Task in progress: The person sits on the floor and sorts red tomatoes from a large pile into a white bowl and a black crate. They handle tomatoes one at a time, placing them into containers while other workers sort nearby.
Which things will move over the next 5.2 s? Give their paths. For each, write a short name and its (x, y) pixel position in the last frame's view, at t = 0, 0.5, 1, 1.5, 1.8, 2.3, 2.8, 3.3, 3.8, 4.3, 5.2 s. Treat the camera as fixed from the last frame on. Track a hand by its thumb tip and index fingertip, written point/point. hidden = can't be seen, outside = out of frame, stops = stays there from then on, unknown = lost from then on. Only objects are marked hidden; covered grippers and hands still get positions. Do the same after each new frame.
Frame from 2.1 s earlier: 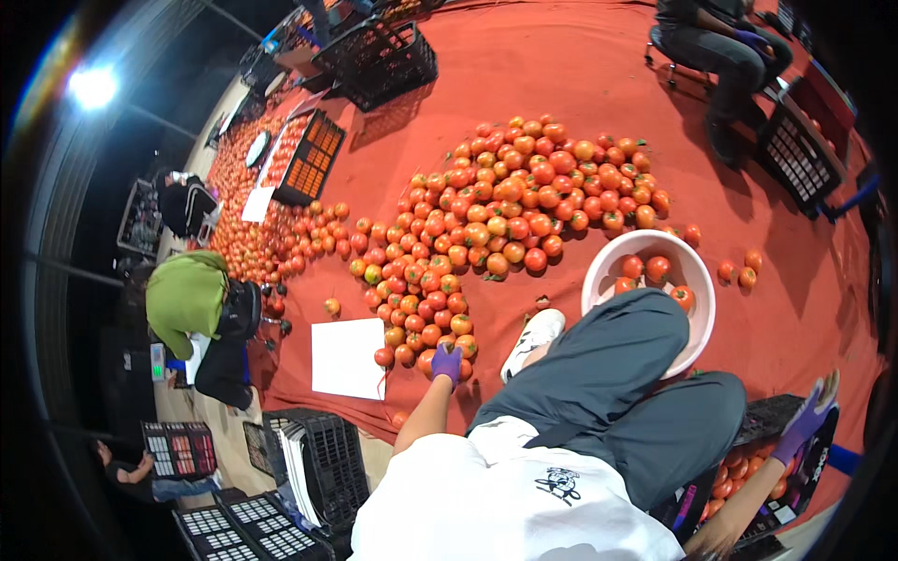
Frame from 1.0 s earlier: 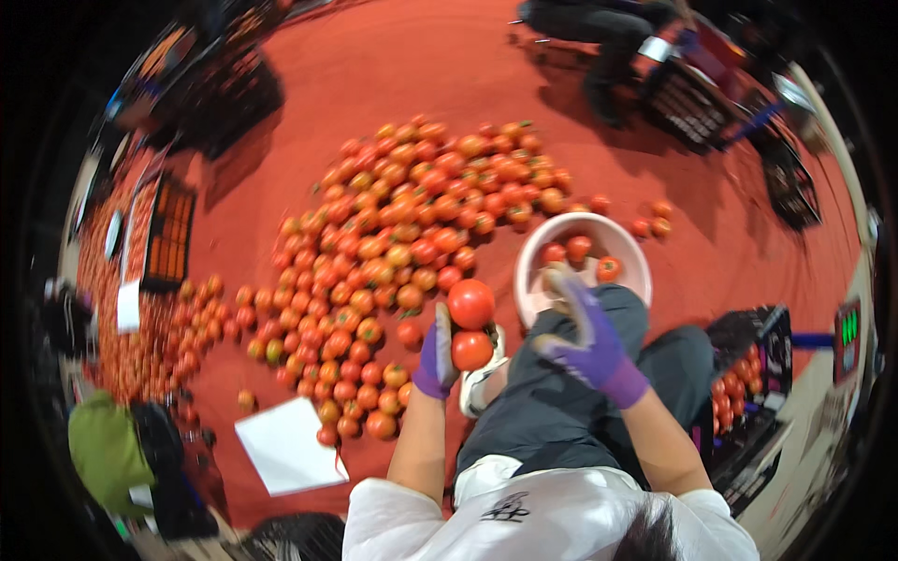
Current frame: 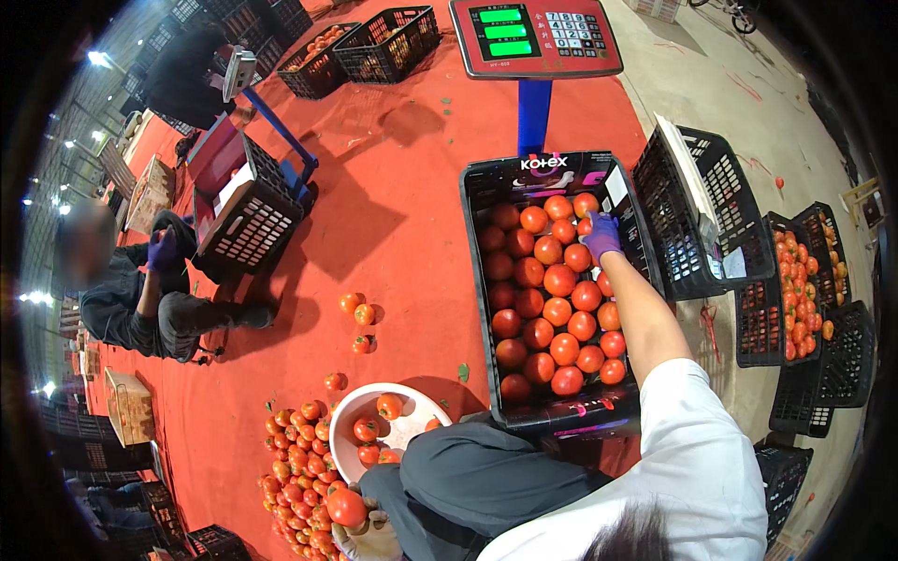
red tomato: (347, 508) (351, 486) (359, 476) (363, 476) (370, 463) (537, 217) hidden hidden hidden (552, 231) (552, 231)
left hand: (336, 522)/(341, 494) (330, 502)/(340, 469) (337, 493)/(346, 459) (339, 493)/(347, 459) (345, 478)/(353, 443) (551, 238)/(529, 205) (543, 232)/(549, 221) (542, 232)/(543, 228) (546, 246)/(548, 227) (312, 430)/(299, 415) (267, 232)/(269, 220)
right hand: (584, 237)/(592, 211) (575, 248)/(583, 230) (578, 277)/(579, 255) (566, 253)/(559, 235) (561, 247)/(560, 228) (547, 262)/(550, 243) (538, 268)/(543, 249) (537, 270)/(551, 259) (662, 182)/(668, 164) (705, 210)/(712, 207) (718, 226)/(726, 225)

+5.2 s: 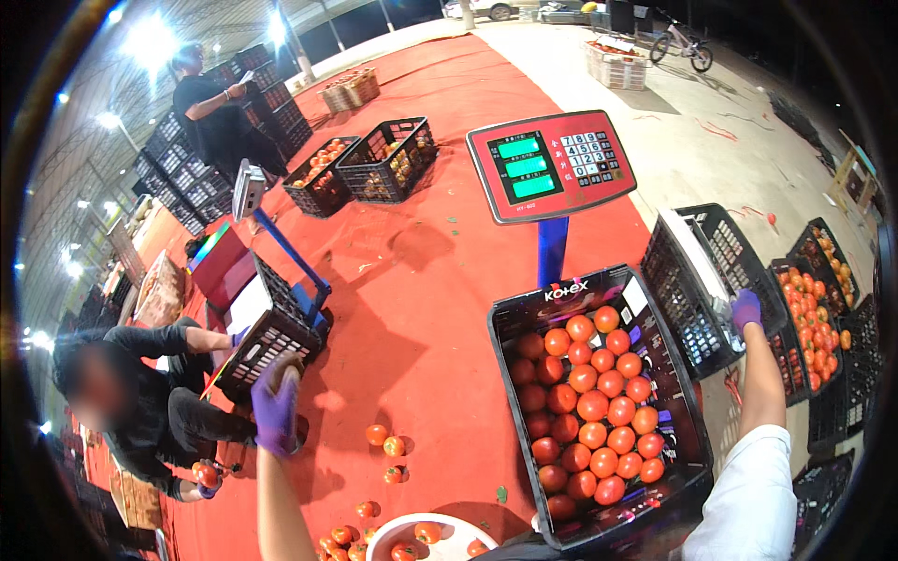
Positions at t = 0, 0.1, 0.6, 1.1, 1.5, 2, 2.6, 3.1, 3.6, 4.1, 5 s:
black printed cardboard sheet: (718, 273) (729, 278) (730, 285) (741, 270) (614, 398) (594, 370) (610, 379) stops
left hand: (294, 378)/(296, 365) (271, 347)/(273, 331) (239, 498)/(241, 493) outside outside outside outside outside outside outside unknown
right hand: (731, 299)/(738, 294) (741, 311)/(747, 308) (737, 327)/(738, 327) (749, 318)/(753, 307) (667, 453)/(663, 448) (637, 429)/(630, 420) (605, 417)/(596, 393) outside outside outside unknown

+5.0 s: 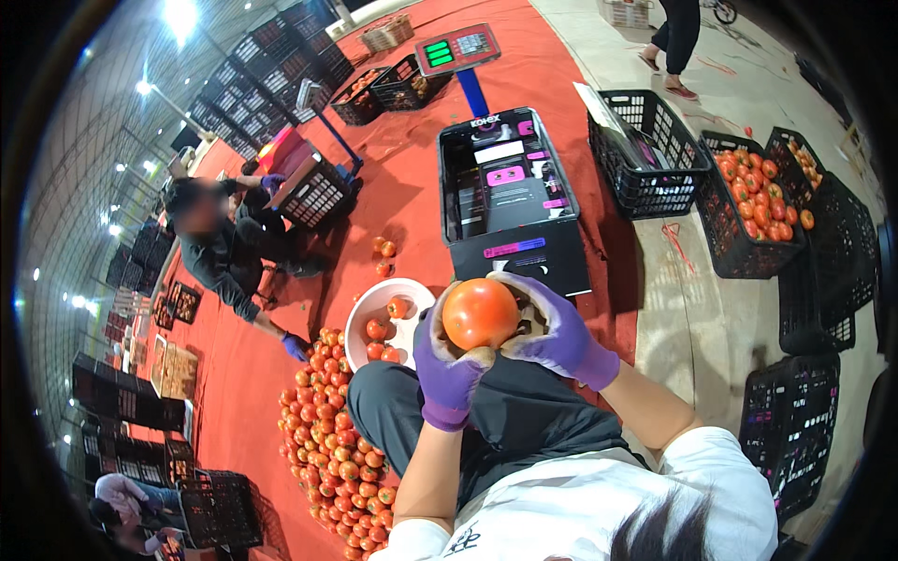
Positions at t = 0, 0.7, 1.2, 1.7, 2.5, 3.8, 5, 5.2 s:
large orange-red tomato: (480, 314) (554, 289) (543, 299) (455, 340) (396, 464) (402, 452) stops
red tomato: hidden hidden hidden hidden hidden (348, 374) (406, 334) (406, 334)
left hand: (489, 355)/(451, 292) (560, 327)/(522, 266) (558, 332)/(513, 273) (452, 366)/(428, 327) (409, 459)/(397, 463) (323, 377)/(323, 375) (356, 376)/(342, 373) (354, 376)/(339, 375)
right hand: (503, 352)/(494, 277) (576, 329)/(573, 255) (564, 323)/(548, 265) (473, 365)/(476, 296) (340, 357)/(339, 350) (335, 368)/(341, 361) (410, 334)/(410, 337) (399, 338)/(398, 341)

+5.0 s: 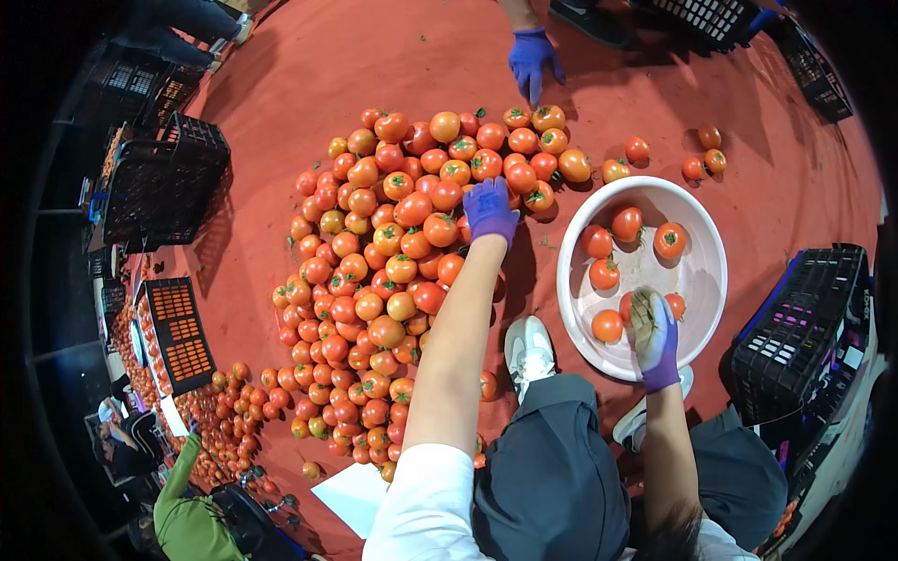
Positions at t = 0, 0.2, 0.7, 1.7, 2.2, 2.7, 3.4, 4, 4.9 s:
red tomato: hidden hidden (629, 322) (622, 254) stops
red tomato with green stem: hidden hidden hidden (624, 304) (647, 302) stops
yellow-orange tomato: (574, 165) (574, 165) (574, 165) (564, 181) (558, 190) (616, 306) stops
red tomato: hidden hidden hidden hidden hidden (464, 354) (463, 347) (599, 338) (836, 410)
orange-red tomato: hidden hidden hidden hidden hidden hidden hidden (382, 340) (743, 515)
left hand: (515, 212)/(502, 187) (514, 210)/(496, 185) (501, 180)/(485, 146) (574, 177)/(580, 150) (537, 162)/(578, 174) (578, 316)/(578, 297) (486, 347)/(457, 342) (400, 352)/(356, 339) outside/(757, 476)
right hand: (656, 301)/(645, 291) (650, 297)/(638, 286) (647, 294)/(624, 297) (656, 302)/(650, 293) (665, 296)/(657, 284) (663, 326)/(651, 313) (604, 338)/(593, 326) (616, 274)/(587, 291) (817, 419)/(831, 380)

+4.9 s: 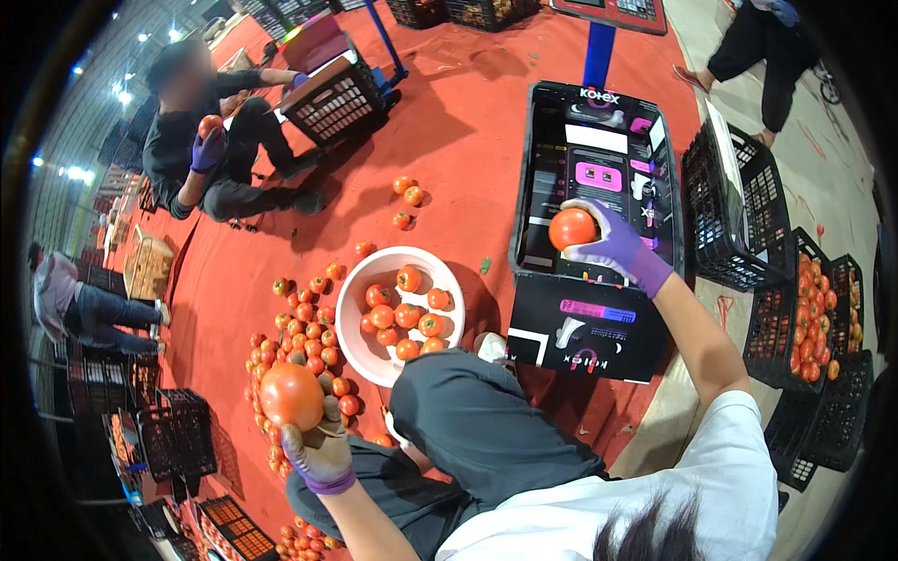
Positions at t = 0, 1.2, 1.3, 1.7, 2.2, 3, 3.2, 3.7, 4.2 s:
large orange-red tomato: (382, 441) (382, 441) (382, 441) (382, 441) (382, 441) (354, 439) (334, 429) (334, 367) (418, 300)
red tomato: (572, 229) (525, 259) stops
orange-red tomato: (292, 397) (557, 217) (561, 224) hidden hidden hidden hidden (536, 231) (536, 231)
orange tomato: (378, 481) (378, 481) (378, 481) (378, 481) (385, 471) (496, 291) (598, 244) (582, 251) (554, 252)
left hand: (286, 429)/(284, 377) (331, 306)/(303, 265) (263, 393)/(241, 368) (377, 496)/(364, 494) (378, 466)/(383, 463) (332, 444)/(353, 425) (305, 432)/(331, 410) (300, 361)/(337, 339) (429, 322)/(398, 275)
right hand: (560, 261)/(558, 217) (544, 229)/(552, 201) (547, 232)/(554, 206) (576, 186)/(580, 162) (343, 472)/(334, 438) (498, 303)/(486, 268) (601, 247)/(603, 222) (574, 266)/(585, 240) (539, 270)/(543, 221)

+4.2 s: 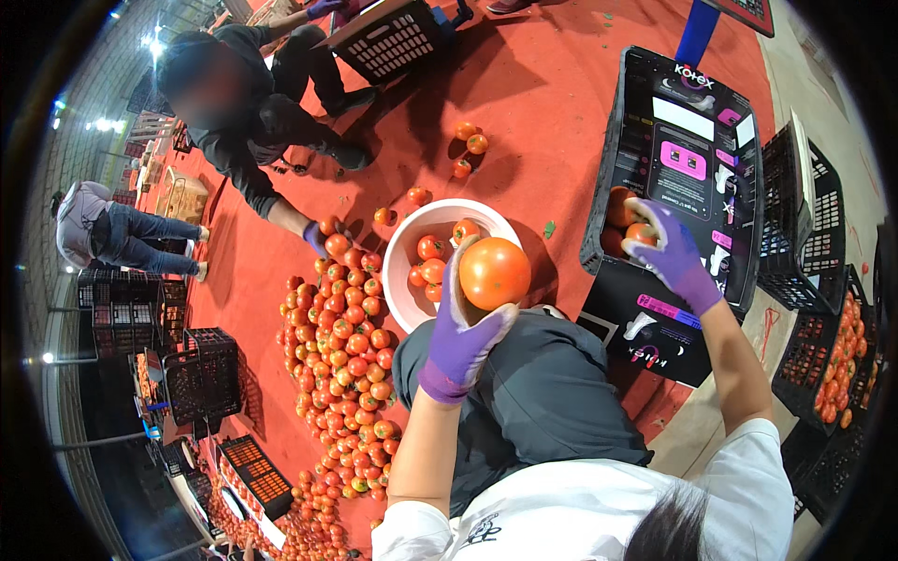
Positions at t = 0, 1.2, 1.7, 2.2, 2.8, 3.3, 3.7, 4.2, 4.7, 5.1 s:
large orange-red tomato: (494, 273) hidden hidden hidden (662, 266) (662, 266) (662, 266) (662, 266) hidden hidden
orange tomato: (446, 439) (446, 439) (450, 437) (362, 448) (562, 269) (617, 176) (616, 175) (616, 175) hidden hidden
red tomato: hidden hidden hidden (405, 454) (357, 405) (423, 320) (578, 199) (641, 197) hidden hidden
red tomato: (459, 453) (459, 453) (459, 453) (459, 453) (459, 453) (459, 453) (459, 453) (459, 453) (459, 453) (435, 427)
left hand: (516, 311)/(476, 245) (448, 463)/(423, 458) (458, 438)/(439, 422) (359, 442)/(376, 415) (322, 408)/(357, 376) (382, 319)/(430, 300) (535, 202)/(555, 194) (320, 393)/(322, 373) (440, 461)/(424, 458) (446, 422)/(433, 421)
right hand: (625, 255)/(632, 200) (696, 201)/(693, 177) (474, 325)/(459, 287) (368, 468)/(345, 444) (559, 299)/(573, 226) (612, 186)/(622, 159) (620, 199)/(605, 150) (639, 216)/(641, 179) (610, 142)/(607, 109) (396, 443)/(379, 416)

